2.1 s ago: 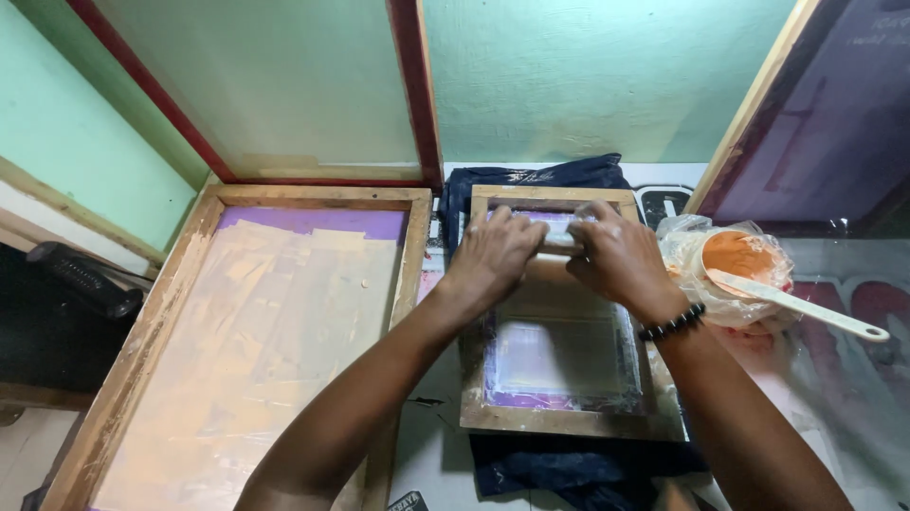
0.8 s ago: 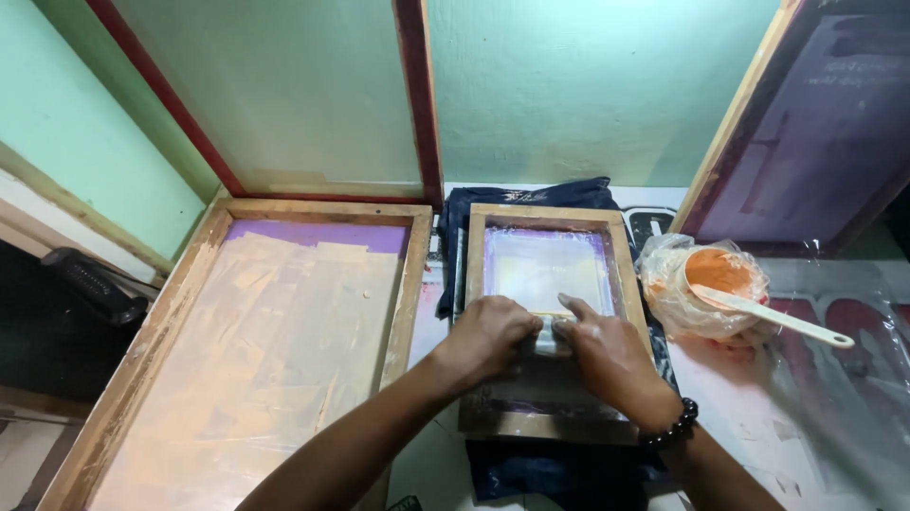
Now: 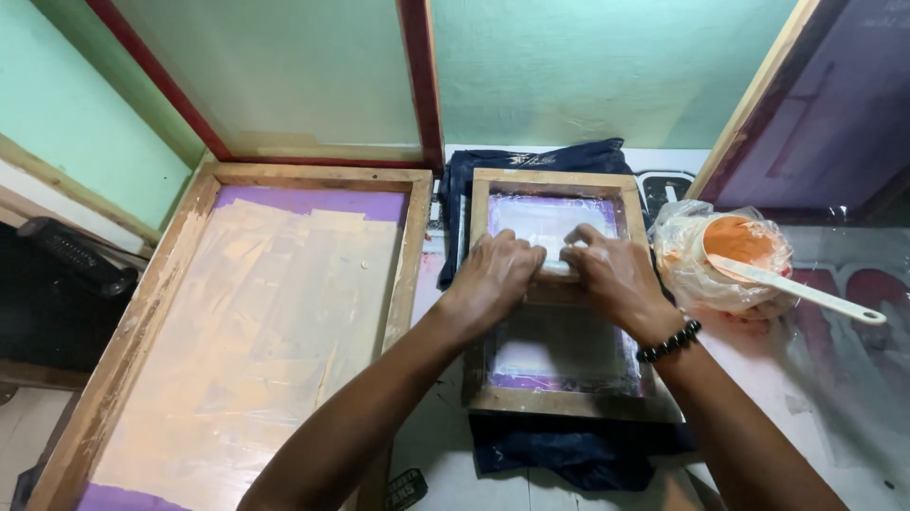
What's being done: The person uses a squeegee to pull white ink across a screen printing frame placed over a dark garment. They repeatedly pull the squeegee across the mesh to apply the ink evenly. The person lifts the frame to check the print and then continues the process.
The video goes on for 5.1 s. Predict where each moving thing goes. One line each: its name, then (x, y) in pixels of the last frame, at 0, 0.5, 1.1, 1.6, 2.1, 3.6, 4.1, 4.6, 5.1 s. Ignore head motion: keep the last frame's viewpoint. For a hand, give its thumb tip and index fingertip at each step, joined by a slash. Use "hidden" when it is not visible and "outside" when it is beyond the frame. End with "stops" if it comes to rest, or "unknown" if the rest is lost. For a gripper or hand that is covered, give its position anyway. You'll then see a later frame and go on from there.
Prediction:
metal-handled squeegee: (555, 275) (568, 264) (564, 236) (572, 321) (590, 438) (607, 416) stops
left hand: (527, 281)/(525, 282) (536, 252)/(547, 244) (528, 238)/(535, 232) (536, 304)/(533, 307) (550, 358)/(551, 346) (485, 388)/(460, 344) (510, 420)/(476, 347) (449, 412)/(461, 338) (440, 420)/(452, 339)
right hand: (570, 280)/(572, 270) (574, 266)/(576, 247) (578, 251)/(581, 229) (589, 319)/(588, 306) (601, 372)/(610, 352) (662, 379)/(659, 370) (669, 383)/(655, 391) (674, 374)/(676, 381) (686, 363)/(677, 350)

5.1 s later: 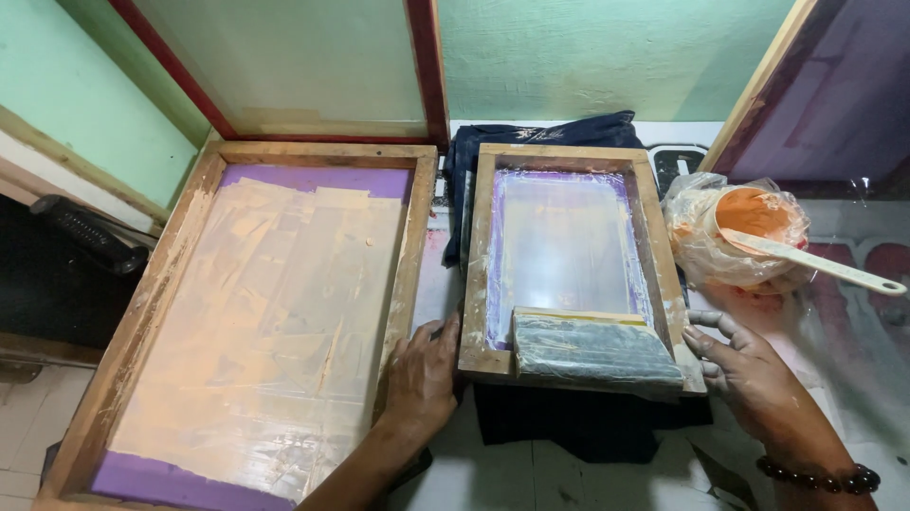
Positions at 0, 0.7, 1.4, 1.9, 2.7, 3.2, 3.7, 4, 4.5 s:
metal-handled squeegee: (591, 348) (591, 348) (591, 348) (591, 348) (591, 348) (591, 348) (591, 348) (581, 328) (572, 323)
small wooden screen printing frame: (572, 260) (578, 249) (581, 243) (578, 238) (579, 239) (576, 242) (559, 264) stops
left hand: (442, 391)/(453, 311) (432, 403)/(437, 359) (464, 368)/(457, 324) (465, 383)/(478, 360) (684, 439)/(680, 414) (682, 459)/(679, 421) (600, 462)/(606, 426) (536, 361)/(511, 299) (545, 339)/(519, 295)
right hand: (690, 333)/(681, 321) (709, 308)/(696, 294) (713, 301)/(693, 286) (714, 298)/(695, 280) (717, 292)/(698, 280) (705, 305)/(690, 289) (683, 337)/(680, 326) (633, 360)/(638, 324) (630, 323)/(636, 293)

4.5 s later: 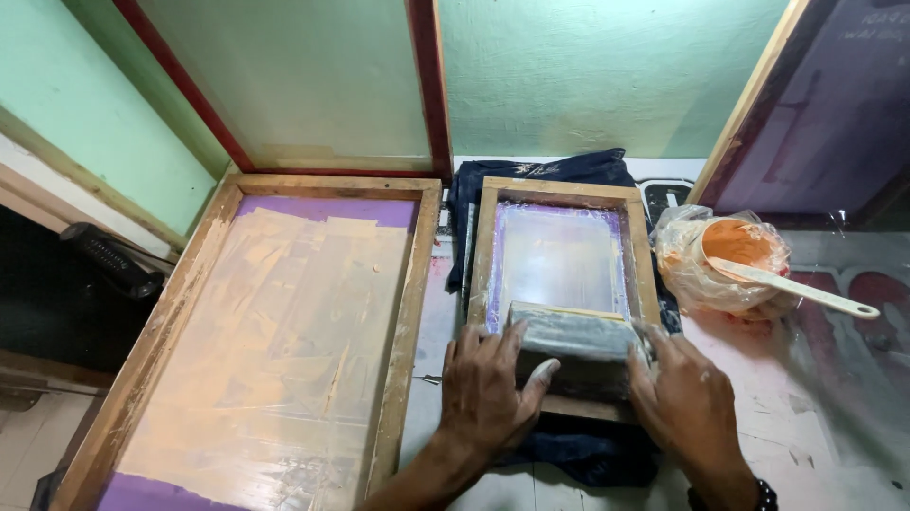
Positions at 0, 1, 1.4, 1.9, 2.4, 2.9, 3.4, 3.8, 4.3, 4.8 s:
metal-handled squeegee: (576, 341) (567, 228) (559, 280) (562, 226) (557, 318) (555, 379) (574, 243) (554, 286) (555, 220) (556, 271)
left hand: (551, 366)/(525, 323) (534, 242)/(534, 229) (517, 304)/(527, 298) (521, 224)/(530, 220) (536, 316)/(531, 318) (526, 353)/(525, 358) (540, 246)/(539, 240) (526, 291)/(535, 275) (530, 221)/(529, 221) (529, 283)/(527, 273)
right hand: (632, 351)/(637, 322) (609, 251)/(604, 238) (608, 309)/(591, 295) (580, 245)/(589, 226) (593, 331)/(602, 322) (603, 375)/(607, 363) (603, 262)/(607, 248) (603, 293)/(600, 290) (571, 237)/(582, 220) (588, 286)/(594, 273)

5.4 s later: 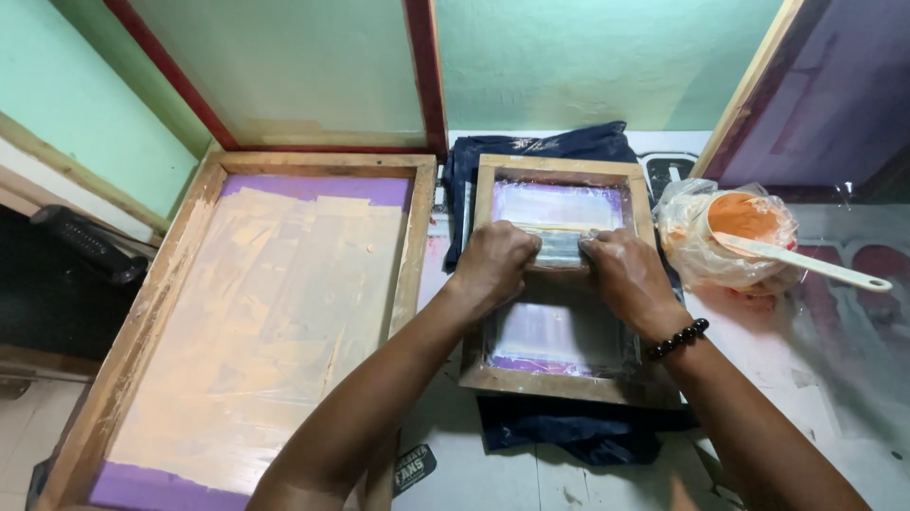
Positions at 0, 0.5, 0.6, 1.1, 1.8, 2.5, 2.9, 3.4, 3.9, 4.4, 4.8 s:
metal-handled squeegee: (559, 250) (556, 205) (558, 204) (570, 282) (566, 259) (564, 278) (564, 232) (569, 236) (560, 238) (566, 244) (565, 310)
left hand: (518, 271)/(524, 260) (523, 211)/(526, 202) (526, 210)/(527, 201) (532, 287)/(528, 279) (510, 270)/(524, 252) (531, 284)/(528, 274) (529, 249)/(532, 242) (526, 239)/(527, 227) (520, 249)/(520, 244) (528, 255)/(537, 244) (515, 325)/(526, 303)
right hand: (591, 272)/(589, 256) (577, 223)/(588, 201) (569, 220)/(587, 202) (591, 293)/(604, 281) (609, 276)/(611, 266) (593, 289)/(599, 276) (588, 255)/(589, 238) (601, 251)/(604, 237) (576, 253)/(593, 245) (591, 268)/(593, 252) (599, 320)/(598, 307)

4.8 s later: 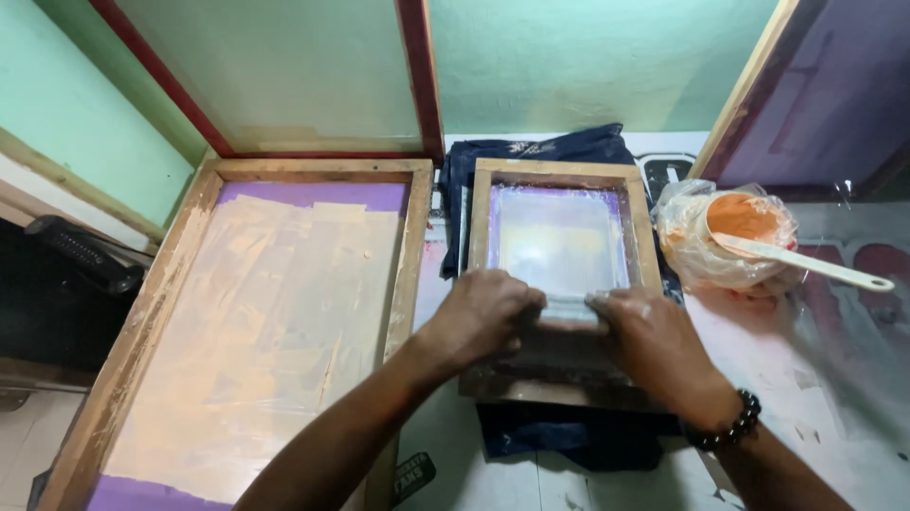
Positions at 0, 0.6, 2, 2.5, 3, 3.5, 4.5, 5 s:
metal-handled squeegee: (566, 312) (560, 239) (555, 202) (556, 245) (567, 248) (567, 271) (570, 249) (563, 288)
left hand: (516, 328)/(526, 306) (527, 243)/(526, 234) (524, 213)/(525, 195) (533, 253)/(525, 240) (538, 254)/(538, 244) (516, 284)/(525, 263) (534, 250)/(532, 245) (521, 302)/(528, 277)
right hand: (601, 323)/(600, 310) (579, 253)/(594, 239) (581, 224)/(587, 205) (575, 261)/(582, 242) (589, 264)/(590, 242) (605, 279)/(601, 270) (586, 262)/(590, 246) (607, 297)/(605, 283)

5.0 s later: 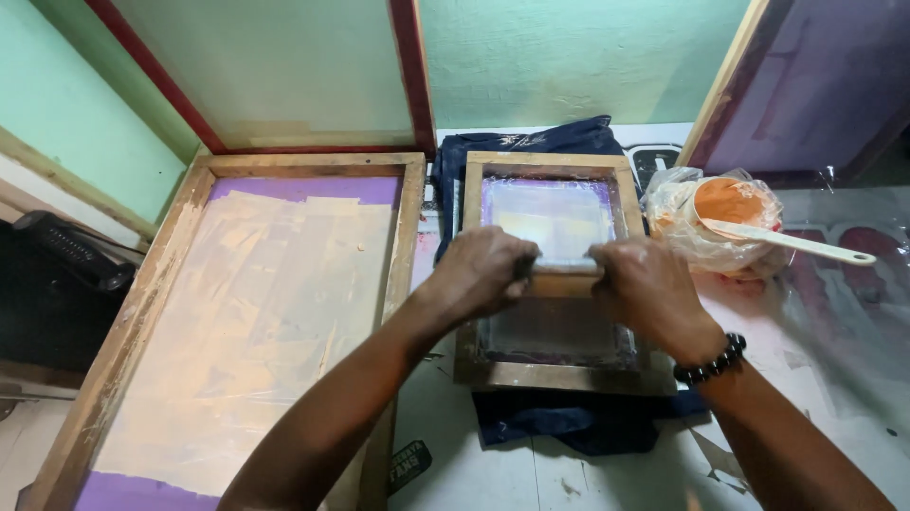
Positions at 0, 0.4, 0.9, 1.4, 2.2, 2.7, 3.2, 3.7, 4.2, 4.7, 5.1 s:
metal-handled squeegee: (563, 275) (551, 203) (568, 229) (562, 294) (563, 278) (548, 243) (563, 237) (550, 203) (586, 233) (624, 257) (617, 268)
left hand: (521, 289)/(528, 265) (507, 212)/(511, 204) (519, 234)/(525, 220) (514, 311)/(519, 291) (523, 278)/(523, 272) (516, 248)/(518, 242) (513, 251)/(522, 235) (516, 214)/(517, 206) (540, 258)/(535, 209) (579, 369)/(598, 315) (578, 372)/(586, 297)
right hand: (607, 283)/(604, 269) (565, 220)/(578, 204) (585, 239)/(592, 222) (598, 305)/(589, 288) (588, 285)/(590, 266) (581, 254)/(578, 240) (599, 254)/(604, 243) (571, 227)/(584, 208) (606, 260)/(619, 249) (630, 248)/(630, 246) (634, 269)/(630, 266)

